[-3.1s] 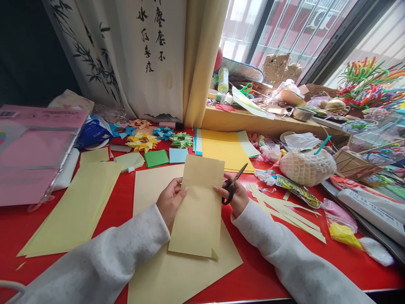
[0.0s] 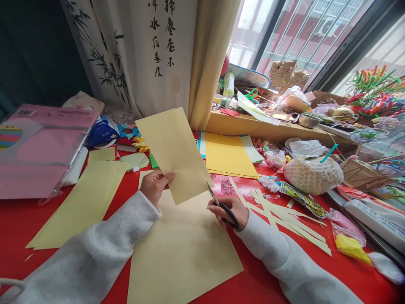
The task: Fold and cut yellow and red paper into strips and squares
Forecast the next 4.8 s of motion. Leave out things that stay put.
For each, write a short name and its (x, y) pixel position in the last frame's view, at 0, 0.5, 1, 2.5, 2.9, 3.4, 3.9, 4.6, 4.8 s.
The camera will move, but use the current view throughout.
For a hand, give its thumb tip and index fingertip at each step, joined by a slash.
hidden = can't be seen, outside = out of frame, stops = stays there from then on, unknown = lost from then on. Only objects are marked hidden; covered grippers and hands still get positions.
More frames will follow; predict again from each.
pale yellow rectangular paper sheets: (175, 155) (178, 159) (193, 171) (205, 206) (194, 174) (166, 145) (174, 151) (175, 152) (176, 153)
black-handled scissors: (220, 206) (232, 194) (227, 196) (236, 187) (248, 184) (222, 204) (220, 208) (219, 207) (227, 193)
left hand: (177, 173)/(177, 170) (177, 172)/(178, 171) (189, 182)/(188, 181) (200, 219)/(205, 207) (191, 193)/(191, 188) (173, 170)/(173, 166) (181, 178)/(180, 172) stops
right hand: (210, 207)/(210, 211) (220, 194)/(219, 188) (214, 201)/(215, 180) (223, 190)/(234, 170) (233, 181)/(239, 178) (212, 207)/(208, 206) (209, 212)/(204, 206) (208, 211)/(204, 206) (219, 194)/(214, 189)

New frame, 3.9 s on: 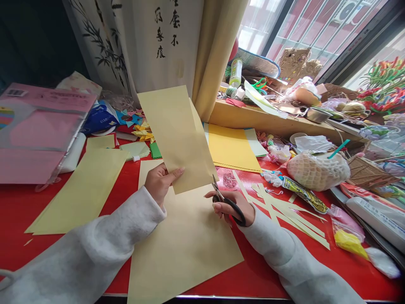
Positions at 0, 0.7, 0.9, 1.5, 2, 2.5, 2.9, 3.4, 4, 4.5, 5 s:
pale yellow rectangular paper sheets: (178, 139) (179, 140) (180, 143) (208, 192) (205, 199) (204, 201) (204, 201) (205, 201) (204, 198) stops
black-handled scissors: (224, 201) (223, 200) (231, 186) (242, 177) (238, 177) (236, 179) (240, 177) (242, 177) stops
left hand: (185, 168)/(183, 162) (185, 169)/(184, 163) (186, 170)/(185, 164) (202, 204)/(205, 197) (202, 198)/(205, 194) (199, 191)/(197, 186) (199, 190)/(199, 187) (199, 190)/(199, 188) (197, 186)/(199, 185) stops
right hand: (212, 205)/(207, 198) (211, 203)/(206, 198) (224, 186)/(218, 181) (231, 177)/(229, 169) (227, 181)/(230, 165) (225, 182)/(230, 165) (227, 179)/(227, 170) (228, 179)/(229, 172) stops

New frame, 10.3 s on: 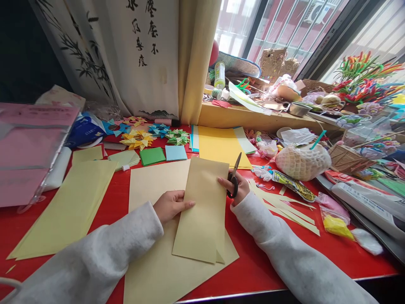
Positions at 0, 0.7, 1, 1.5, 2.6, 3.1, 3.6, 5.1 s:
pale yellow rectangular paper sheets: (203, 209) (204, 219) (205, 231) (201, 223) (200, 191) (186, 176) (160, 145) (186, 169)
black-handled scissors: (234, 176) (228, 179) (224, 183) (221, 185) (229, 180) (228, 179) (214, 198) (224, 187)
left hand: (197, 202)/(199, 197) (189, 188)/(184, 170) (185, 185)/(187, 175) (180, 180)/(180, 171) (190, 189)/(191, 181) (181, 184)/(181, 181) (161, 163)/(162, 159) (183, 183)/(182, 174)
right hand: (219, 179)/(222, 172) (215, 185)/(216, 176) (212, 191)/(212, 181) (210, 192)/(209, 182) (214, 186)/(217, 176) (215, 180)/(218, 177) (204, 202)/(201, 199) (208, 194)/(209, 183)

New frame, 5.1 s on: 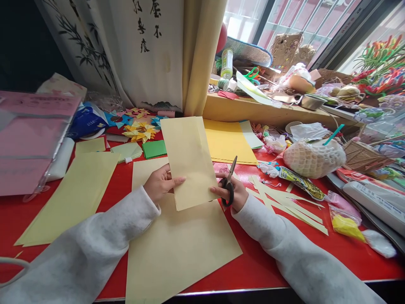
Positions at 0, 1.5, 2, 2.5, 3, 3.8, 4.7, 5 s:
pale yellow rectangular paper sheets: (189, 163) (183, 155) (199, 175) (202, 207) (200, 217) (201, 219) (201, 219) (201, 224)
black-handled scissors: (228, 182) (239, 180) (239, 175) (234, 177) (226, 180) (228, 180) (233, 172) (227, 182)
left hand: (186, 177)/(185, 168) (182, 172)/(179, 163) (190, 188)/(191, 178) (186, 176)/(190, 176) (184, 175)/(183, 171) (182, 172)/(182, 162) (181, 172)/(181, 165) (182, 174)/(183, 167)
right hand: (212, 189)/(213, 177) (219, 185)/(221, 172) (224, 174)/(224, 167) (218, 182)/(219, 172) (213, 188)/(214, 178) (215, 184)/(217, 179) (228, 181)/(229, 170) (231, 183)/(224, 178)

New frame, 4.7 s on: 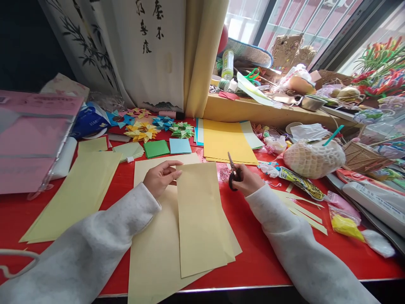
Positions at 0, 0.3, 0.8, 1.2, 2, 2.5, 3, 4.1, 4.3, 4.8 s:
pale yellow rectangular paper sheets: (202, 218) (202, 222) (203, 228) (203, 228) (202, 227) (202, 227) (202, 204) (197, 179) stops
black-handled scissors: (234, 171) (227, 181) (231, 173) stops
left hand: (183, 171)/(183, 164) (184, 173)/(185, 166) (188, 177)/(190, 170) (189, 177)/(190, 169) (188, 176)/(189, 168) (188, 176)/(188, 167) (191, 178)/(192, 172) (194, 183)/(193, 177) stops
right hand: (229, 181)/(230, 170) (232, 183)/(225, 178) (223, 179)/(222, 181) (222, 178)/(223, 181) (222, 178)/(223, 181) (218, 183)/(218, 183) (216, 187)/(210, 181) (212, 197)/(205, 193) (215, 196)/(208, 197) (220, 202)/(214, 204)

